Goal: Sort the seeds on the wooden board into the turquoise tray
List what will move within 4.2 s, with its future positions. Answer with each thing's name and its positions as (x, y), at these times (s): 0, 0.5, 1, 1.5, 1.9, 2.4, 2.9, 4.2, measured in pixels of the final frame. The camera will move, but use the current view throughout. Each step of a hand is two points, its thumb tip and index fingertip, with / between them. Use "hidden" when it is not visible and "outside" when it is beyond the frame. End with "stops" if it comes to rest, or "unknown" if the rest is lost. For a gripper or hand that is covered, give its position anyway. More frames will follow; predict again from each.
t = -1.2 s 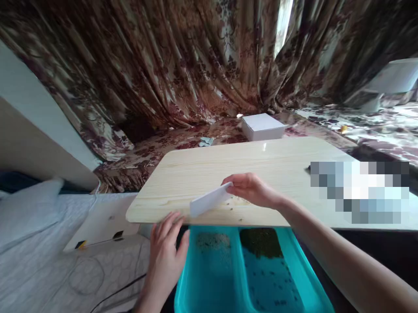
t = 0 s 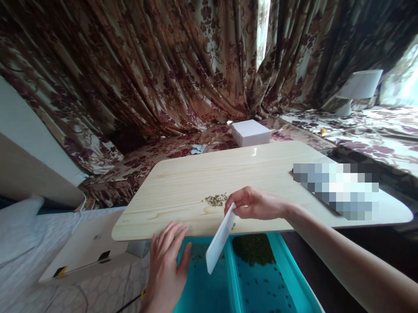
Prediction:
white card: (221, 238) (250, 258) (280, 214) (246, 223) (258, 220) (249, 229) (225, 222) (216, 254)
right hand: (234, 214)/(227, 215) (262, 233)/(255, 242) (299, 231)/(287, 216) (267, 243)/(251, 226) (277, 244)/(266, 224) (271, 255)/(260, 232) (245, 239)/(232, 221) (248, 277)/(228, 256)

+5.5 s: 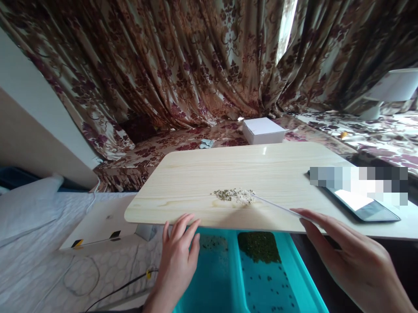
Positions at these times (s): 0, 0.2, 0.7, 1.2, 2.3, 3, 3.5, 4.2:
white card: (282, 208) (281, 205) (271, 202) (286, 209) (285, 210) (292, 206) (287, 204) (283, 205)
right hand: (306, 227)/(294, 212) (302, 218)/(289, 209) (297, 214)/(287, 207) (314, 217)/(306, 211) (305, 210)/(301, 204) (312, 208)/(306, 201) (306, 206)/(300, 200) (302, 207)/(297, 202)

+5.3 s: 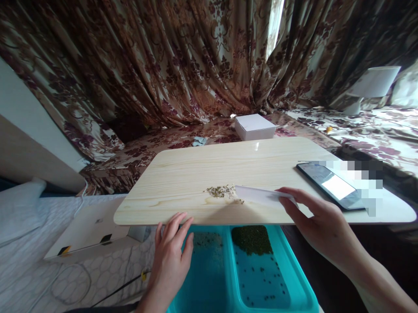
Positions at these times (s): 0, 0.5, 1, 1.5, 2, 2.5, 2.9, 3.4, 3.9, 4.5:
white card: (264, 196) (272, 200) (268, 201) (267, 200) (267, 201) (268, 202) (271, 203) (269, 208) (269, 212) (246, 213)
right hand: (282, 200)/(273, 193) (291, 207)/(283, 199) (287, 206)/(277, 198) (287, 207)/(277, 200) (287, 204)/(278, 199) (287, 204)/(278, 201) (292, 206)/(284, 203) (290, 205)/(280, 204) (287, 207)/(276, 207) (263, 203)/(252, 204)

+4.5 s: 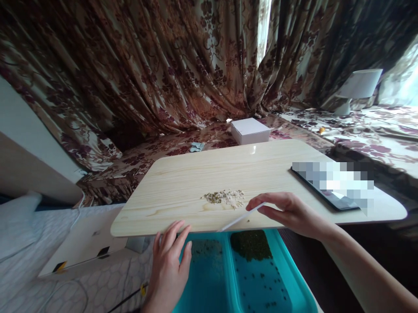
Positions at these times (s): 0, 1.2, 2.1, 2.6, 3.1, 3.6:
white card: (240, 218) (275, 206) (266, 211) (240, 231) hidden hidden
right hand: (255, 207)/(247, 209) (296, 212)/(286, 205) (285, 235)/(275, 218) (264, 253)/(249, 234) unknown

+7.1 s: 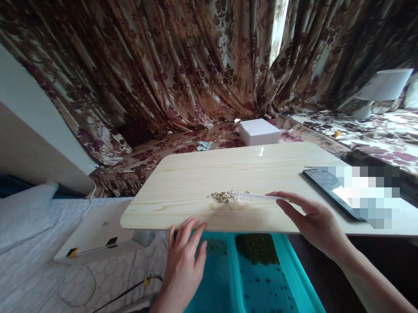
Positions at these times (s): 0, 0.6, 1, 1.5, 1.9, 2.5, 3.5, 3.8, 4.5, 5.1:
white card: (259, 197) (245, 186) (251, 198) (259, 202) (263, 194) (256, 198) (269, 204) (269, 205) (265, 208) (270, 202)
right hand: (276, 199)/(268, 196) (262, 185)/(254, 184) (273, 197)/(264, 195) (277, 201)/(273, 200) (280, 194)/(274, 193) (274, 196)/(267, 196) (285, 201)/(281, 200) (285, 203)/(280, 202) (284, 204)/(274, 201) (289, 204)/(283, 198)

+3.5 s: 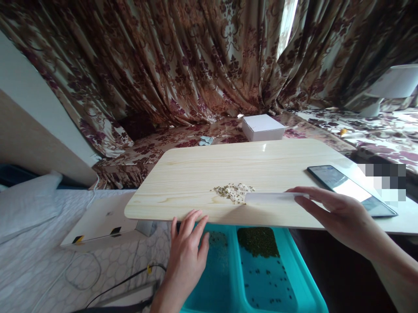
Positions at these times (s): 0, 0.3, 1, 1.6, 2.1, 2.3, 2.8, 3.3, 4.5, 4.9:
white card: (274, 199) (275, 199) (270, 203) (276, 196) (274, 195) (266, 194) (265, 198) (266, 200) (288, 191) (269, 191)
right hand: (292, 196)/(286, 195) (291, 198)/(285, 197) (290, 199)/(279, 196) (297, 199)/(289, 193) (290, 195)/(284, 188) (283, 194)/(276, 190) (284, 196)/(277, 194) (282, 196)/(276, 196) (310, 193)/(301, 188) (286, 188)/(278, 188)

